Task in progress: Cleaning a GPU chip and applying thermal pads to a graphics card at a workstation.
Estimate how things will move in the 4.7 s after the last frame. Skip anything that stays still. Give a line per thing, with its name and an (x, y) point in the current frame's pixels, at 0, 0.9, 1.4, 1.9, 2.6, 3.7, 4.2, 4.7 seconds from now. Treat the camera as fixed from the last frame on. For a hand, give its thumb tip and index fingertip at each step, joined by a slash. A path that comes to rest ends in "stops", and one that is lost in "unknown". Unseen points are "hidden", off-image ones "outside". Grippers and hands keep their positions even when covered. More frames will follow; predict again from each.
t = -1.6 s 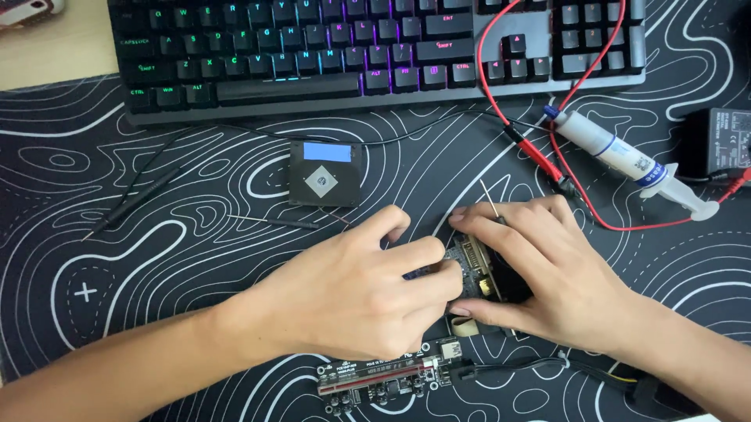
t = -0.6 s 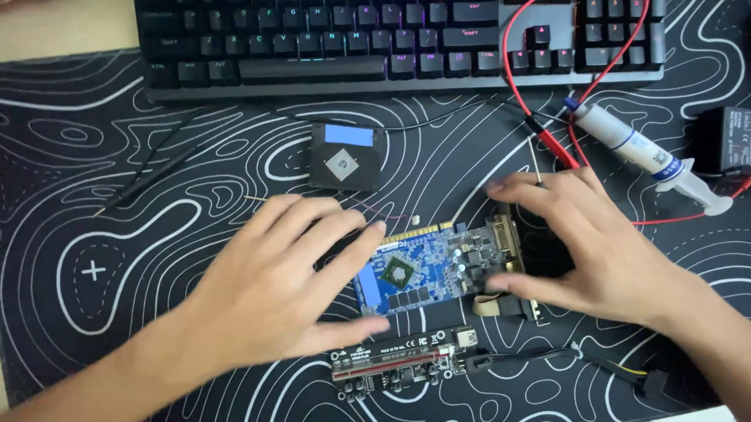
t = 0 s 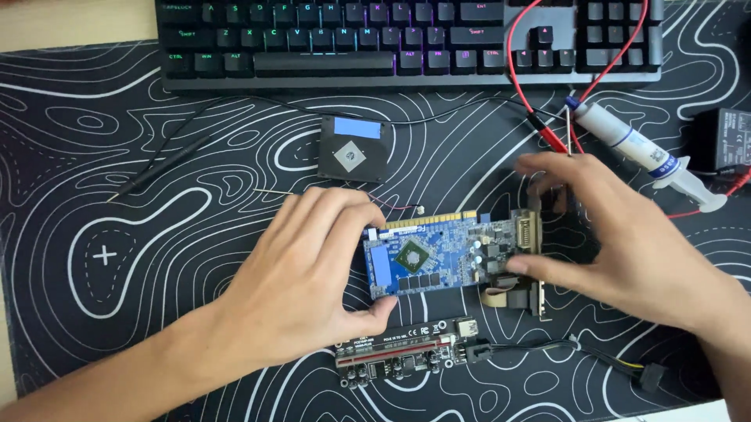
blue graphics card: (448, 256) (445, 136) (419, 135) (426, 214) (457, 261) (480, 298) stops
black precision screwdriver: (569, 147) outside (738, 88) (691, 207) (696, 243) (657, 289) stops
left hand: (391, 302)/(376, 225) (504, 279)/(526, 133) (344, 128)/(360, 180) (364, 120)/(522, 160) (404, 170)/(548, 237) (447, 230)/(551, 290) (448, 227)/(549, 294) (448, 233)/(543, 337)
right hand: (519, 276)/(522, 165) (711, 102)/(659, 35) (703, 96)/(613, 104) (668, 209)/(630, 182) (643, 257)/(643, 227) (614, 306)/(582, 281) (613, 301)/(581, 278) (612, 295)/(580, 282)

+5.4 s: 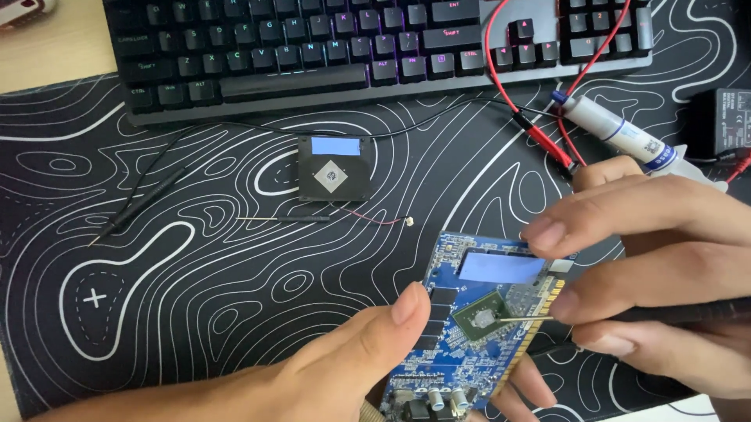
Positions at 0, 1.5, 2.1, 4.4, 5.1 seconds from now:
blue graphics card: (460, 349) (418, 314) (413, 309) (416, 312) (430, 314)
black precision screwdriver: (640, 314) outside (584, 149) (722, 242) (618, 223)
left hand: (420, 280)/(535, 352) (386, 261)/(510, 252) (383, 265)/(508, 247) (334, 231)/(524, 265) (359, 239)/(532, 276)
right hand: (602, 325)/(564, 310) (740, 181)/(692, 232) (591, 217)/(559, 200) outside/(694, 278) (626, 279)/(671, 244)

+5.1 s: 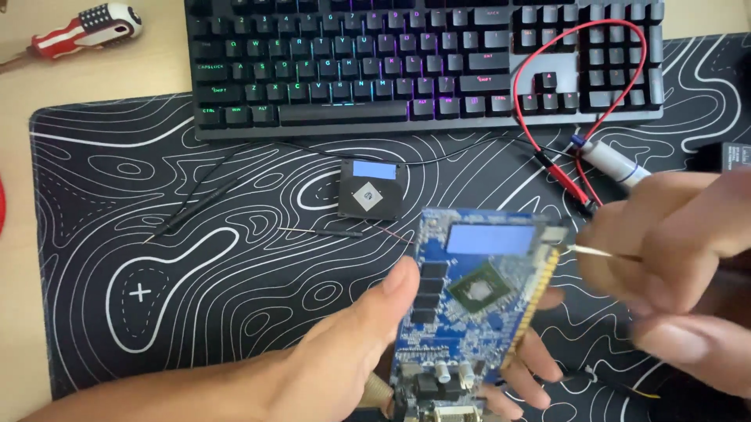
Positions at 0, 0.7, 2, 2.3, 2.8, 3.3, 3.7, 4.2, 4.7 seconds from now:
blue graphics card: (464, 325) (463, 328) (468, 334) (469, 335) (470, 333) (453, 309) (442, 305) (438, 320) (392, 269)
black precision screwdriver: (628, 259) (649, 287) (638, 298) (642, 303) (641, 300) (648, 276) (647, 274) (591, 200) (520, 228)
left hand: (413, 254)/(551, 300) (418, 256)/(546, 304) (423, 260)/(550, 315) (423, 263)/(549, 317) (423, 262)/(549, 315) (435, 289)/(541, 300) (429, 290)/(500, 271) (434, 279)/(529, 291) (352, 223)/(472, 227)
right hand: (635, 309)/(675, 281) (647, 288)/(608, 264) (613, 302)/(579, 299) (618, 309)/(584, 320) (623, 309)/(579, 310) (662, 267)/(630, 262) (610, 293)/(577, 272) (585, 214)/(560, 207) (518, 252)/(504, 274)

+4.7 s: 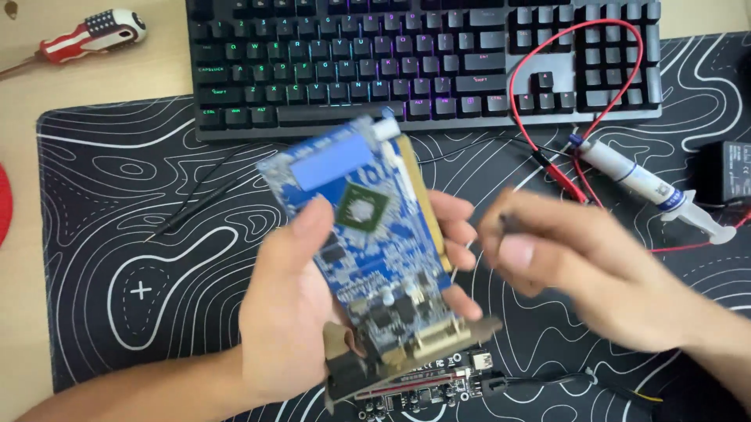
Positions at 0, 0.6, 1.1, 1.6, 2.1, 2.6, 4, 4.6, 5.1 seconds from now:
blue graphics card: (378, 258) (451, 221) (510, 227) (532, 235) (526, 235) (546, 225) (509, 249) (480, 261) (468, 264)
black precision screwdriver: (510, 223) (594, 149) (649, 99) (699, 97) (698, 98) (697, 80) (585, 126) (528, 170) (521, 190)
blue thermal pad: (331, 162) (331, 162) (331, 162) (331, 162) (331, 162) (439, 259) hidden (420, 301) (423, 302)
left hand: (337, 211)/(459, 218) (330, 167)/(428, 142) (420, 230)/(458, 199) (429, 254)/(468, 205) (436, 265)/(469, 204) (426, 264)/(449, 219) (425, 293)/(411, 305) (426, 296)/(396, 298) (432, 306)/(403, 312)
right hand: (508, 245)/(496, 269) (549, 176)/(544, 217) (610, 97)/(605, 168) (647, 99)/(633, 172) (643, 98)/(627, 173) (646, 82)/(638, 158) (551, 136)/(550, 174) (500, 184)/(530, 205) (483, 202)/(489, 197)

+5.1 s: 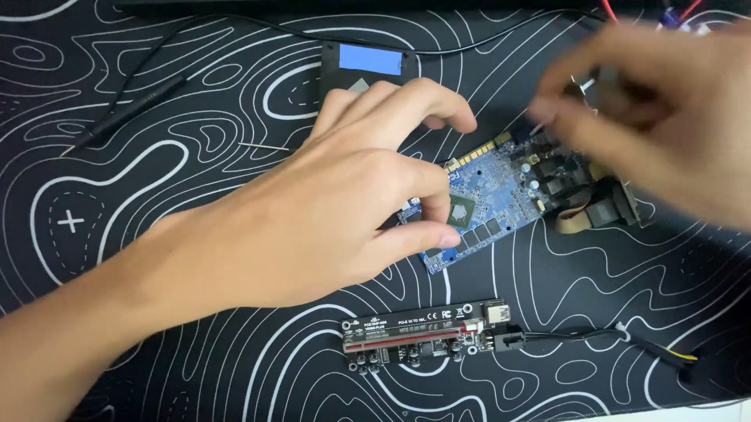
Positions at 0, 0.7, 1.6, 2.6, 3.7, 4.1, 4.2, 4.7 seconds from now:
blue graphics card: (510, 191) (486, 183) (517, 198) (527, 254) (522, 153) (525, 157) stops
black precision screwdriver: (593, 88) (543, 220) (677, 143) (733, 155) (552, 229) (542, 233) (541, 231) (543, 241)
blue thermal pad: (444, 240) (449, 242) (615, 150) (654, 159) (447, 274) (450, 280) (450, 279) (451, 290)
left hand: (455, 246)/(415, 253) (458, 203)/(413, 217) (459, 275)/(449, 141) (556, 135)/(594, 211) (503, 93)/(512, 23) (511, 101)/(517, 21) (511, 101)/(514, 21) (504, 104)/(516, 14)
right hand: (531, 108)/(541, 100) (474, 268)/(467, 255) (626, 161)/(618, 158) (645, 175)/(629, 171) (483, 276)/(484, 268) (483, 275)/(489, 269) (485, 274)/(495, 269) (489, 274)/(503, 274)

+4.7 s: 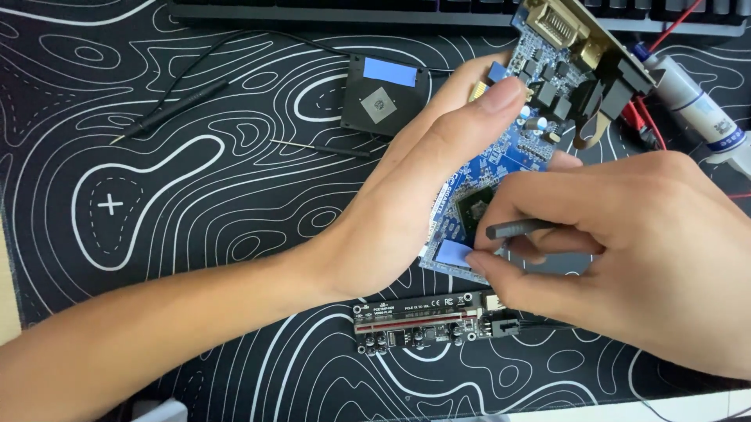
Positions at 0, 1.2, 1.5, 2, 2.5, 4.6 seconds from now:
blue graphics card: (516, 152) (507, 133) (489, 126) (487, 122) (497, 139) (469, 110)
black precision screwdriver: (528, 229) (557, 310) (566, 335) (546, 354) (556, 352) hidden
blue thermal pad: (455, 254) (461, 260) (452, 253) (451, 257) (459, 269) (479, 192)
left hand: (497, 101)/(507, 48) (475, 70)/(534, 52) (450, 44)/(508, 77) (437, 51)/(508, 37) (459, 72)/(521, 63) (465, 76)/(477, 4)
right hand: (484, 256)/(496, 257) (647, 249)/(587, 207) (502, 316)/(471, 245) (481, 307)/(468, 251) (506, 316)/(473, 261) (578, 189)/(581, 192)

